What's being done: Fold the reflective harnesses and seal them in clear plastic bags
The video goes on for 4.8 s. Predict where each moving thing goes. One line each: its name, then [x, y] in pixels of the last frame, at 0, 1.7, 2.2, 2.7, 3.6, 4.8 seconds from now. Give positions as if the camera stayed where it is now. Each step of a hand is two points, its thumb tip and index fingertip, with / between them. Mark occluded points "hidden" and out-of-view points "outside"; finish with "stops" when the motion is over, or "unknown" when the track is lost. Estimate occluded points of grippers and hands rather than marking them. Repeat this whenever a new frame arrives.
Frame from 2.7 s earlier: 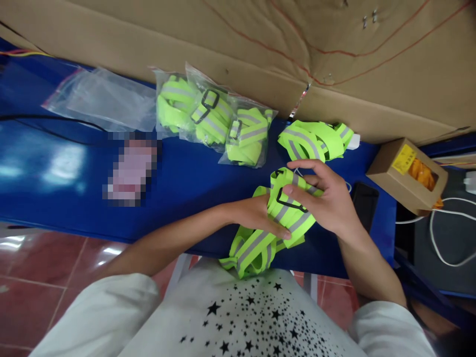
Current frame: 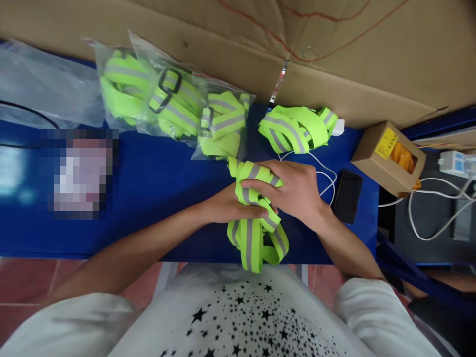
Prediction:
neon reflective harness: [257, 211] [348, 157] [320, 173] [291, 161] [276, 176] [256, 195]
left hand: [273, 215]/[277, 207] [259, 176]/[257, 165] [302, 221]/[311, 149] [305, 195]/[287, 131] [275, 203]/[258, 199] [265, 213]/[273, 204]

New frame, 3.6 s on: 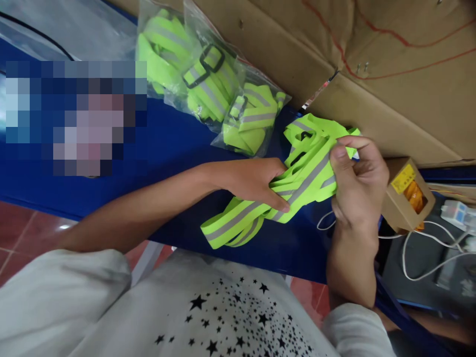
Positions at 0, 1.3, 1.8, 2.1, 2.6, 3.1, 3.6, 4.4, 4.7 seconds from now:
neon reflective harness: [297, 186] [271, 200] [296, 188] [295, 195] [288, 192] [286, 188] [285, 191] [274, 226] [271, 239]
left hand: [291, 214]/[273, 204] [278, 221]/[287, 214] [293, 219]/[289, 209] [287, 220]/[293, 212] [291, 218]/[289, 217] [294, 220]/[297, 208] [290, 218]/[277, 211] [260, 246]/[296, 198] [256, 235]/[290, 213]
right hand: [332, 148]/[332, 148] [268, 202]/[277, 154] [297, 178]/[305, 158] [309, 173]/[309, 185] [307, 171]/[302, 162] [275, 191]/[286, 154] [285, 189]/[289, 179] [271, 191]/[266, 196] unknown

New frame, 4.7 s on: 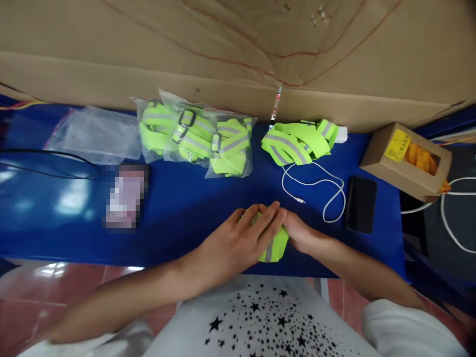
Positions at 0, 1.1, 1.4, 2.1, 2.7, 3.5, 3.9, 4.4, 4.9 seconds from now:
neon reflective harness: [273, 243] [253, 238] [264, 241] [241, 239] [285, 214] [278, 216] [279, 218] [287, 225] [301, 223]
clear zip plastic bag: [100, 135] [100, 135] [100, 135] [100, 135] [100, 135] [100, 135] [100, 135] [100, 135] [97, 122]
left hand: [261, 243]/[283, 215] [256, 262]/[262, 228] [268, 272]/[270, 232] [236, 244]/[235, 225] [167, 173]/[170, 165] [281, 228]/[274, 199] [274, 222]/[271, 205] [164, 162]/[161, 138] [41, 103]/[45, 113]

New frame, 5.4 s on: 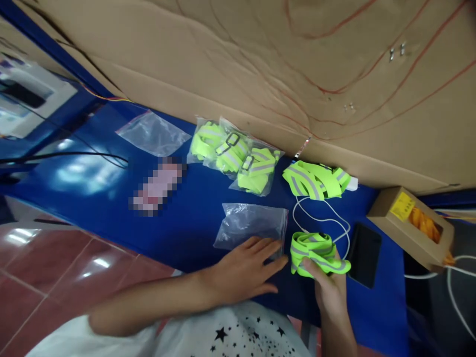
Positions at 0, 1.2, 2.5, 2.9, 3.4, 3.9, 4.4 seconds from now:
neon reflective harness: [316, 254] [301, 255] [289, 254] [286, 246] [283, 249] [255, 235] [266, 246]
clear zip plastic bag: [251, 228] [259, 234] [250, 242] [249, 233] [251, 235] [258, 237] [267, 239]
left hand: [276, 286]/[286, 254] [288, 280]/[297, 226] [283, 281]/[290, 231] [280, 266]/[287, 221] [284, 271]/[292, 225] [295, 242]/[310, 222] [289, 240]/[292, 233]
right hand: [304, 258]/[313, 238] [296, 269]/[295, 246] [284, 243]/[291, 237] [288, 252]/[292, 227] [282, 253]/[287, 235] [295, 274]/[282, 255] [290, 252]/[287, 244]

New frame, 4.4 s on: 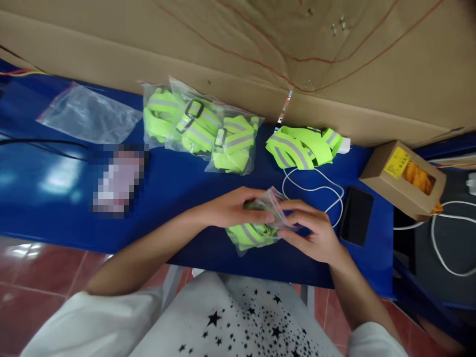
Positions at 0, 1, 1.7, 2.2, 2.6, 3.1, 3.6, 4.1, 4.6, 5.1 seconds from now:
neon reflective harness: [251, 230] [245, 220] [245, 223] [248, 223] [248, 223] [250, 229] [249, 229] [254, 232] [256, 236] [256, 240]
clear zip plastic bag: [254, 221] [249, 213] [249, 215] [251, 217] [251, 217] [253, 222] [253, 223] [255, 227] [257, 231] [258, 235]
left hand: [275, 220]/[280, 211] [256, 184]/[261, 189] [259, 193]/[266, 189] [259, 189]/[266, 195] [259, 185]/[268, 192] [262, 193]/[272, 198] [261, 191]/[265, 200] [262, 196]/[269, 200] [265, 201]/[272, 205] [268, 206]/[275, 208]
right hand: [279, 232]/[274, 224] [283, 201]/[285, 204] [284, 204]/[287, 208] [283, 204]/[286, 208] [284, 206]/[286, 209] [283, 208]/[284, 210] [280, 209]/[280, 212] [282, 208]/[281, 209] [281, 211]/[280, 212] [277, 211]/[278, 213]

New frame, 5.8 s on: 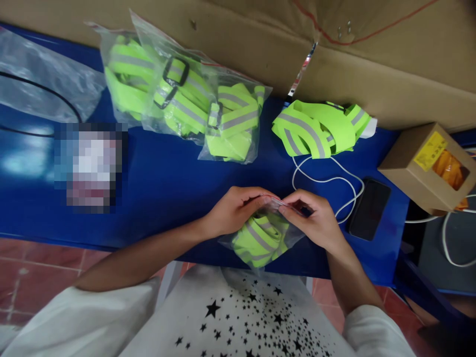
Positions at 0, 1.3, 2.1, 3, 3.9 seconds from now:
neon reflective harness: [260, 238] [260, 240] [198, 142] [207, 120] [207, 120]
clear zip plastic bag: [263, 233] [263, 236] [197, 142] [207, 116] [207, 116]
clear zip plastic bag: [45, 77] [45, 77] [45, 77] [45, 77] [36, 71]
left hand: [272, 199]/[280, 202] [271, 199]/[279, 199] [166, 80]/[149, 11] [162, 95]/[138, 44] outside
right hand: [280, 207]/[281, 208] [301, 197]/[300, 206] [307, 198]/[297, 195] [275, 215]/[271, 215] [305, 160]/[319, 127]

